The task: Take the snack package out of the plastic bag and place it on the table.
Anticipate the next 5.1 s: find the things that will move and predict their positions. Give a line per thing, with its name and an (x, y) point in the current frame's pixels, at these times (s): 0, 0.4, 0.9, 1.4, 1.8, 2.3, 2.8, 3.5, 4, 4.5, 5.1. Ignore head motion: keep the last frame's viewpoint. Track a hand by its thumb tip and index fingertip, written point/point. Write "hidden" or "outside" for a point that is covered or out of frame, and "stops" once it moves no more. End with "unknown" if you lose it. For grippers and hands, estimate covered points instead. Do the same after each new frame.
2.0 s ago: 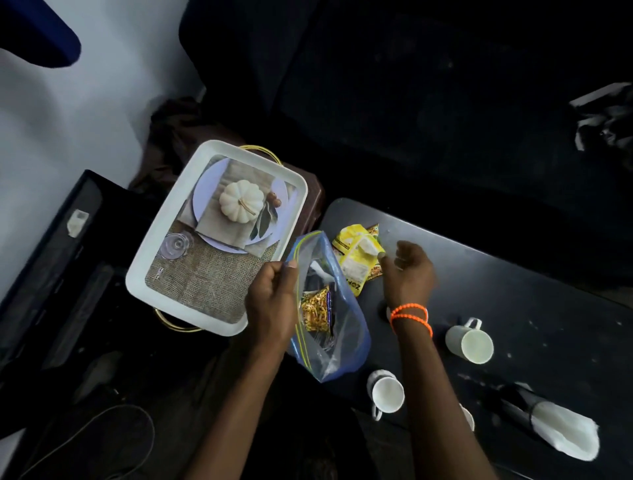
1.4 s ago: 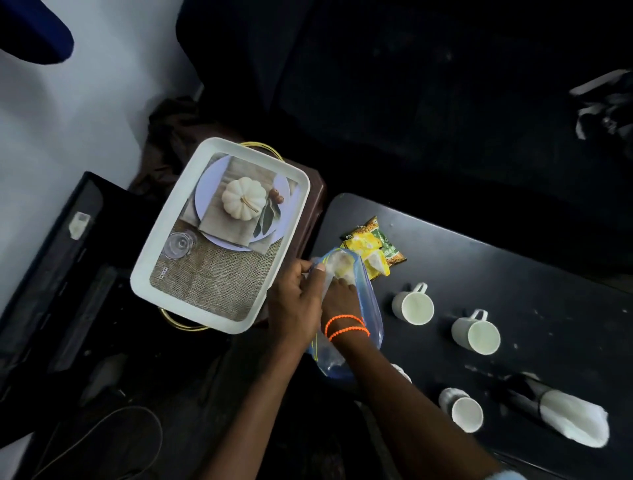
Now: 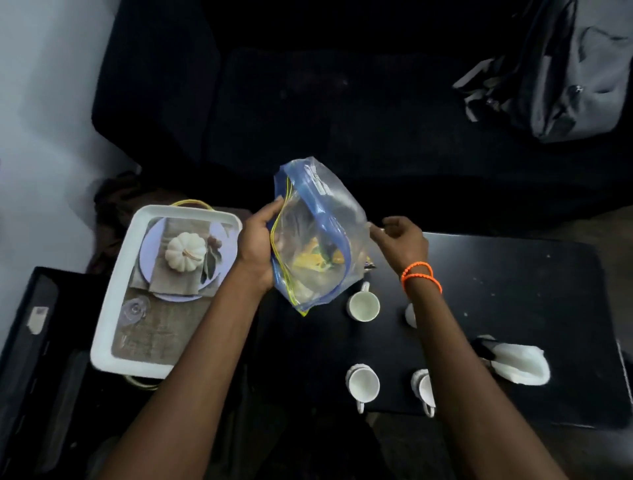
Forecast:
clear zip bag with blue trim: (316, 234) (495, 284) outside outside outside outside hidden hidden hidden hidden hidden
dark brown mixture snack packet: (348, 257) (357, 259) (357, 259) (357, 259) (357, 259) (357, 259) (353, 257) (439, 252) (443, 264) stops
yellow soya chunks packet: (313, 257) (313, 257) (313, 257) (313, 257) (313, 257) (313, 257) (313, 257) (313, 257) (313, 257) (313, 257) (301, 280)

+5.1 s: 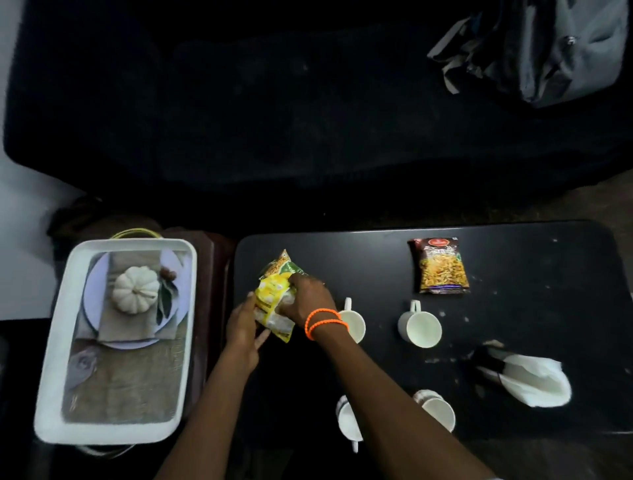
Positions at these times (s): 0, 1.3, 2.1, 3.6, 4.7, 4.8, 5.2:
yellow soya chunks packet: (275, 305) (376, 264) stops
green snack packet: (285, 268) (285, 268) (285, 268) (305, 261) stops
left hand: (255, 293)/(265, 298) (371, 265)/(372, 240) (350, 296)/(367, 239) (306, 267)/(300, 236) (302, 273)/(292, 239) stops
right hand: (277, 309)/(289, 285) (381, 265)/(383, 244) (387, 278)/(386, 240) (307, 277)/(315, 245) (428, 271)/(439, 248) (423, 273)/(438, 249) (380, 268)/(387, 237)

